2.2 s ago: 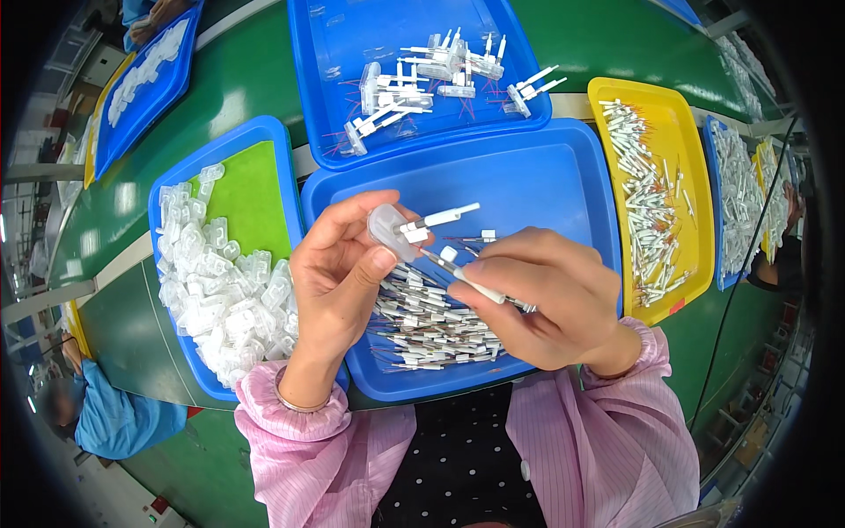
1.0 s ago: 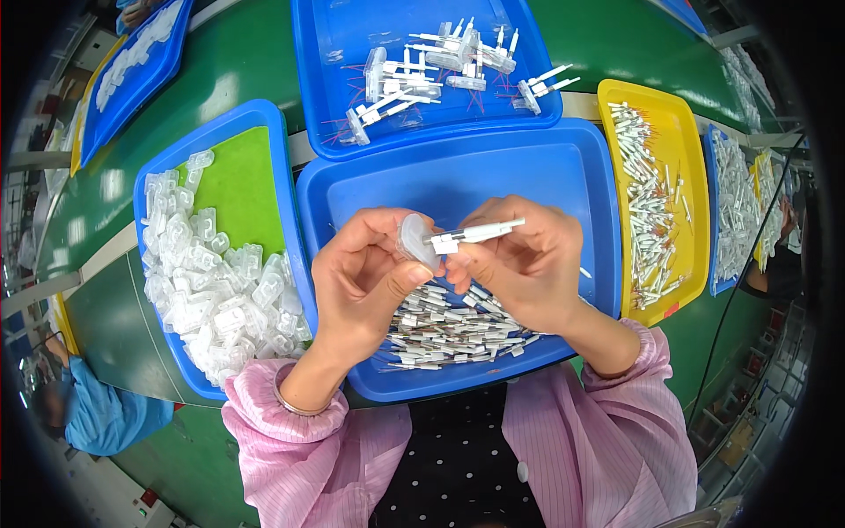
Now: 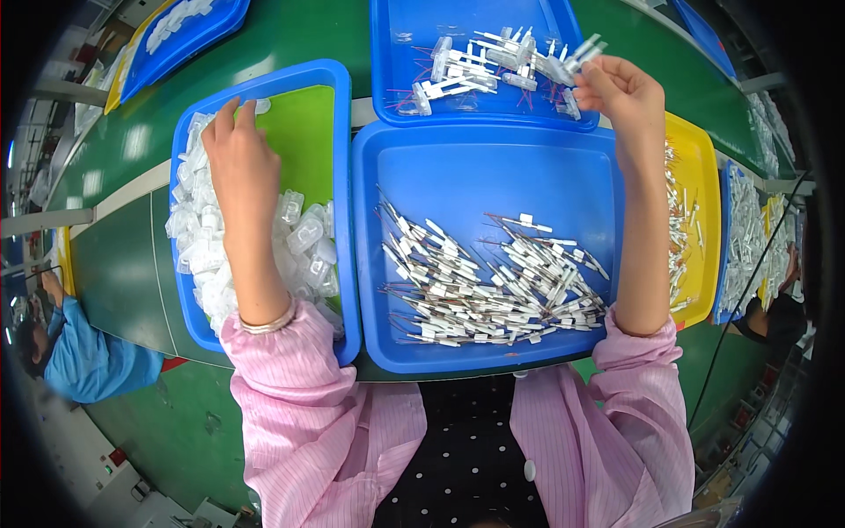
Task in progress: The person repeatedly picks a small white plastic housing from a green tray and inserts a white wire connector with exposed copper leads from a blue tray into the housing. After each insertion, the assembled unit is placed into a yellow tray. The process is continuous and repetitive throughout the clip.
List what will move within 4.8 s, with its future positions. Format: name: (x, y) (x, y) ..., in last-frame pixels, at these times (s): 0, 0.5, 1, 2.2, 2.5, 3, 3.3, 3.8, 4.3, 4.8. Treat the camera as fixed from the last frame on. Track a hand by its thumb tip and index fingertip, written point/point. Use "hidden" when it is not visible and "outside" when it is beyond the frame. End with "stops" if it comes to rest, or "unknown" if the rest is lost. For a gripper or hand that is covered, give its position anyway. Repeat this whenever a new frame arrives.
translucent plastic housing with connector: (554, 69) (561, 96) stops
white wire connector: (581, 58) (581, 119) (581, 119) (581, 119) (581, 119) (581, 119) (581, 119) (581, 119) hidden hidden
translucent plastic housing: hidden (257, 124) (400, 161) (456, 182) (473, 191) (491, 203) (490, 213) (440, 183) (454, 175) (450, 167)
white wire connector: hidden hidden (499, 206) (498, 211) (501, 205) (490, 218) (487, 226) (470, 193) (496, 182) (496, 172)
left hand: (249, 137)/(253, 97) (250, 143)/(252, 115) (376, 142)/(409, 128) (432, 195)/(455, 158) (447, 209)/(462, 160) (470, 241)/(476, 199) (465, 247)/(470, 210) (427, 211)/(426, 170) (454, 197)/(453, 165) (449, 185)/(448, 152)
right hand: (587, 62)/(584, 62) (539, 224)/(537, 218) (531, 216)/(524, 207) (527, 227)/(523, 206) (523, 213)/(518, 195) (510, 222)/(510, 217) (507, 237)/(508, 227) (636, 186)/(639, 176) (691, 216)/(696, 212) (721, 211)/(724, 211)

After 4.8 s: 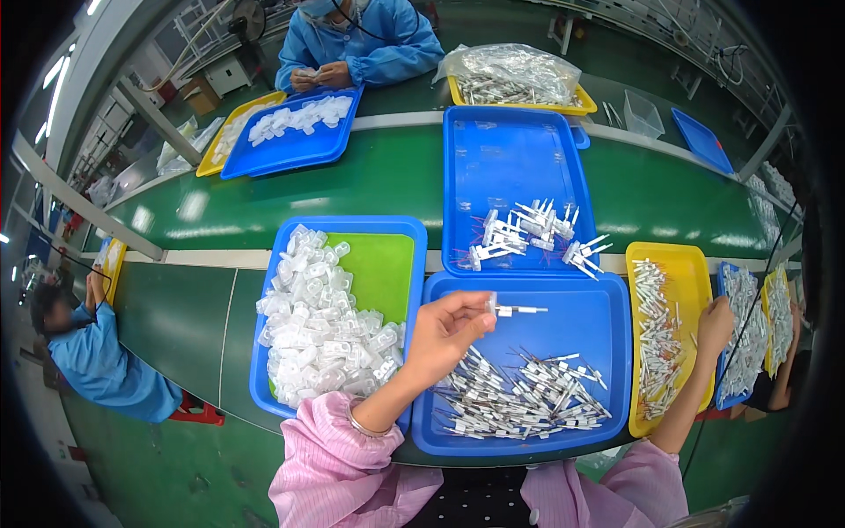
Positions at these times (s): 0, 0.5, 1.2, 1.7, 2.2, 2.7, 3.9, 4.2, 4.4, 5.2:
translucent plastic housing: (491, 306) (474, 299) (479, 307) (487, 324) (493, 326) (509, 314) (545, 237) stops
white wire connector: (520, 310) (498, 299) (513, 312) (522, 332) (528, 336) (545, 316) hidden hidden hidden hidden
white wire connector: hidden (544, 335) (528, 345) (525, 335) (527, 349) (544, 324) hidden hidden hidden hidden
translucent plastic housing: hidden hidden hidden hidden hidden hidden (460, 294) (484, 306) (486, 308) (494, 315)
white wire connector: hidden hidden hidden hidden hidden hidden (482, 350) (560, 313) (569, 322) (539, 327)
left hand: (489, 318)/(490, 296) (467, 306)/(470, 267) (476, 319)/(480, 277) (487, 338)/(492, 304) (495, 343)/(494, 311) (451, 283)/(445, 257) (455, 302)/(460, 269) (464, 298)/(493, 285) (464, 301)/(495, 287) (465, 318)/(496, 288)
right hand: (713, 310)/(716, 309) (542, 342)/(549, 330) (529, 351)/(542, 338) (516, 341)/(523, 333) (507, 345)/(517, 344) (527, 330)/(533, 326) (495, 352)/(493, 341) (566, 320)/(568, 308) (571, 331)/(577, 312) (555, 336)/(555, 325)

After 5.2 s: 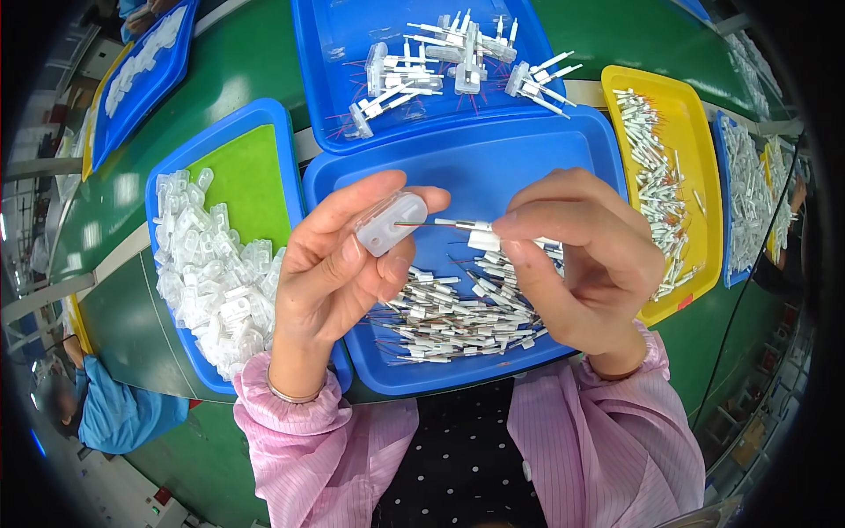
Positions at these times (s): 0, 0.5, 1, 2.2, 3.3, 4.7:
translucent plastic housing: (391, 223) (414, 229) (414, 236) (386, 213) (399, 227) (415, 233)
white wire connector: (482, 231) (453, 230) (438, 240) (426, 198) (425, 215) (472, 226)
white wire connector: hidden hidden hidden hidden (583, 248) (485, 233)
left hand: (334, 249)/(388, 168) (414, 250)/(416, 184) (425, 259)/(418, 212) (384, 226)/(388, 182) (387, 251)/(400, 184) (419, 260)/(422, 208)
right hand: (516, 242)/(512, 226) (483, 233)/(479, 222) (466, 238)/(469, 240) (689, 135)/(693, 130) (577, 269)/(584, 237) (468, 250)/(463, 237)

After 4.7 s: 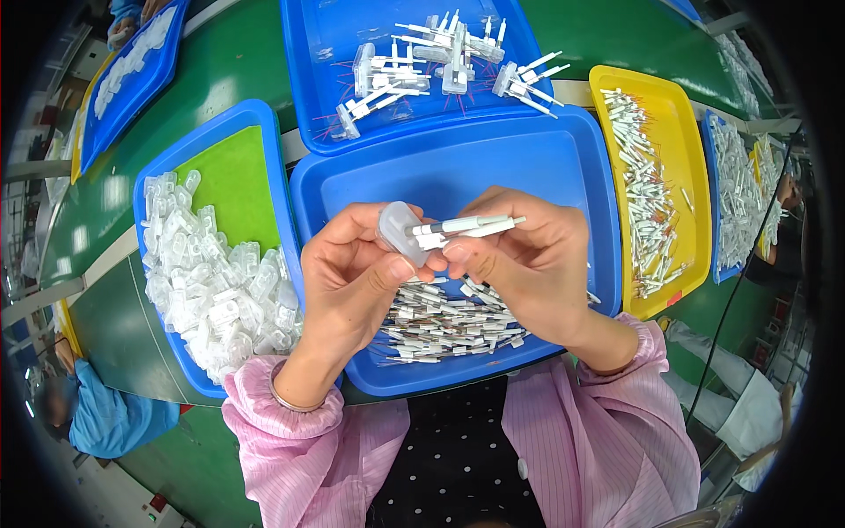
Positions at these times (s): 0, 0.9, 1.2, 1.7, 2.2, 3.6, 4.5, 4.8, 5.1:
translucent plastic housing: (403, 234) (378, 45) (377, 40) (374, 32) stops
white wire connector: (459, 226) (389, 4) (355, 14) (347, 22) (347, 22) (347, 22) hidden hidden hidden
white wire connector: (473, 232) (397, 8) hidden hidden hidden hidden hidden hidden hidden
translucent plastic housing: hidden hidden hidden (306, 216) (330, 227) (365, 229) (370, 232) stops
white wire connector: hidden hidden hidden hidden (471, 210) (457, 262) (452, 260) (459, 261) (462, 260)
left hand: (407, 260)/(409, 208) (212, 242)/(196, 244) (216, 230)/(204, 225) (289, 237)/(305, 155) (297, 229)/(318, 157) (353, 247)/(369, 184) (357, 250)/(373, 193) (367, 255)/(382, 198) (361, 259)/(375, 197)
right hand: (456, 250)/(450, 237) (402, 32)/(414, 37) (388, 10)/(398, 9) (406, 264)/(399, 254) (472, 220)/(476, 202) (492, 269)/(484, 248) (488, 270)/(479, 249) (482, 268)/(478, 243) (479, 268)/(478, 241)

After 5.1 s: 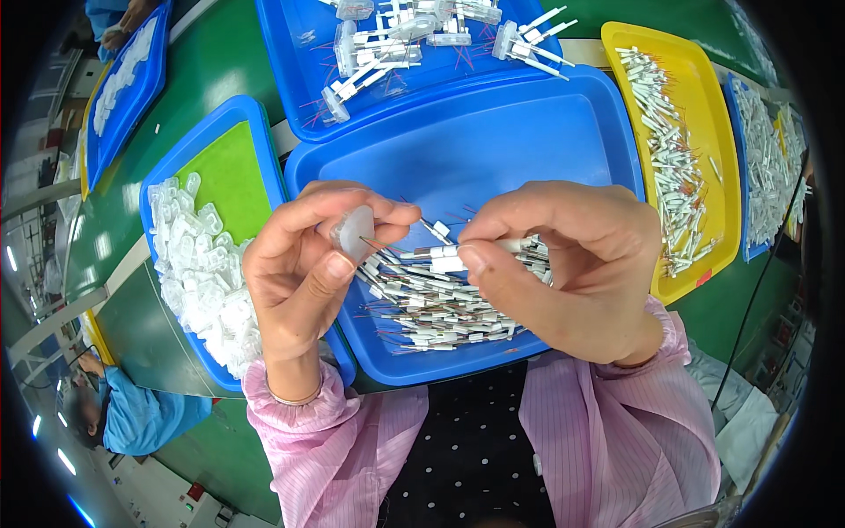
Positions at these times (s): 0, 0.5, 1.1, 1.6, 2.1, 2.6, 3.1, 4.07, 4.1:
translucent plastic housing: (355, 234) (359, 229) (376, 232) (384, 235) (390, 237) (399, 242) (383, 236) (405, 237) (406, 231)
white wire connector: (457, 255) (469, 245) (462, 252) (474, 279) (472, 290) (470, 251) (462, 240) (434, 236) (434, 233)
left hand: (345, 259)/(355, 190) (343, 258)/(355, 188) (347, 254)/(371, 179) (353, 256)/(381, 183) (368, 262)/(391, 186) (388, 267)/(405, 199) (373, 263)/(378, 193) (410, 262)/(400, 221) (412, 260)/(400, 219)
right hand: (479, 262)/(474, 233) (470, 265)/(475, 224) (440, 276)/(432, 235) (460, 269)/(444, 244) (459, 281)/(454, 264) (463, 267)/(457, 248) (456, 252)/(447, 230) (449, 231)/(454, 235) (452, 230)/(454, 236)

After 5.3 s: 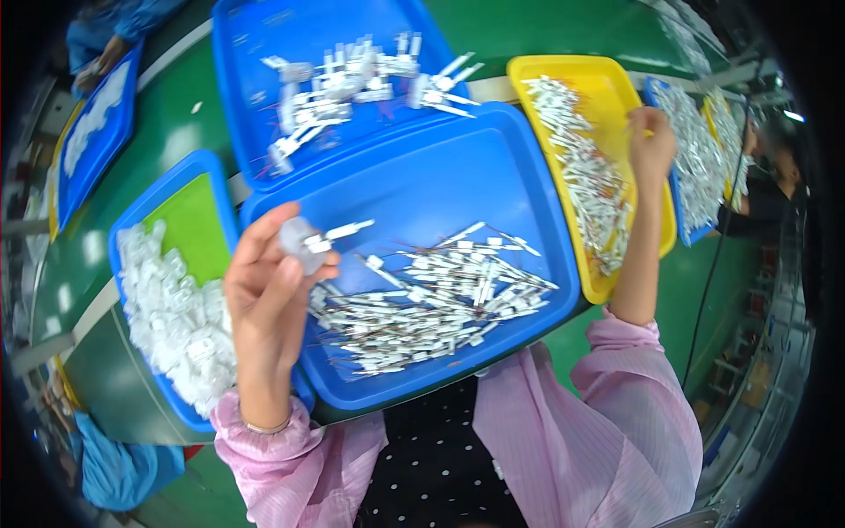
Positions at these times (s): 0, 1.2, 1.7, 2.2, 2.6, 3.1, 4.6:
translucent plastic housing: (301, 244) (297, 253) (304, 260) (310, 268) (324, 261) (332, 258) (310, 67)
white wire connector: (341, 234) (339, 237) (351, 242) (364, 248) (367, 238) (373, 235) hidden
white wire connector: hidden (389, 272) (384, 280) (367, 255) (369, 246) (380, 254) hidden
right hand: (638, 110)/(639, 111) (397, 274)/(387, 256) (397, 290)/(397, 266) (364, 266)/(352, 247) (358, 268)/(351, 251) (360, 265)/(355, 252) (384, 254)/(377, 242)

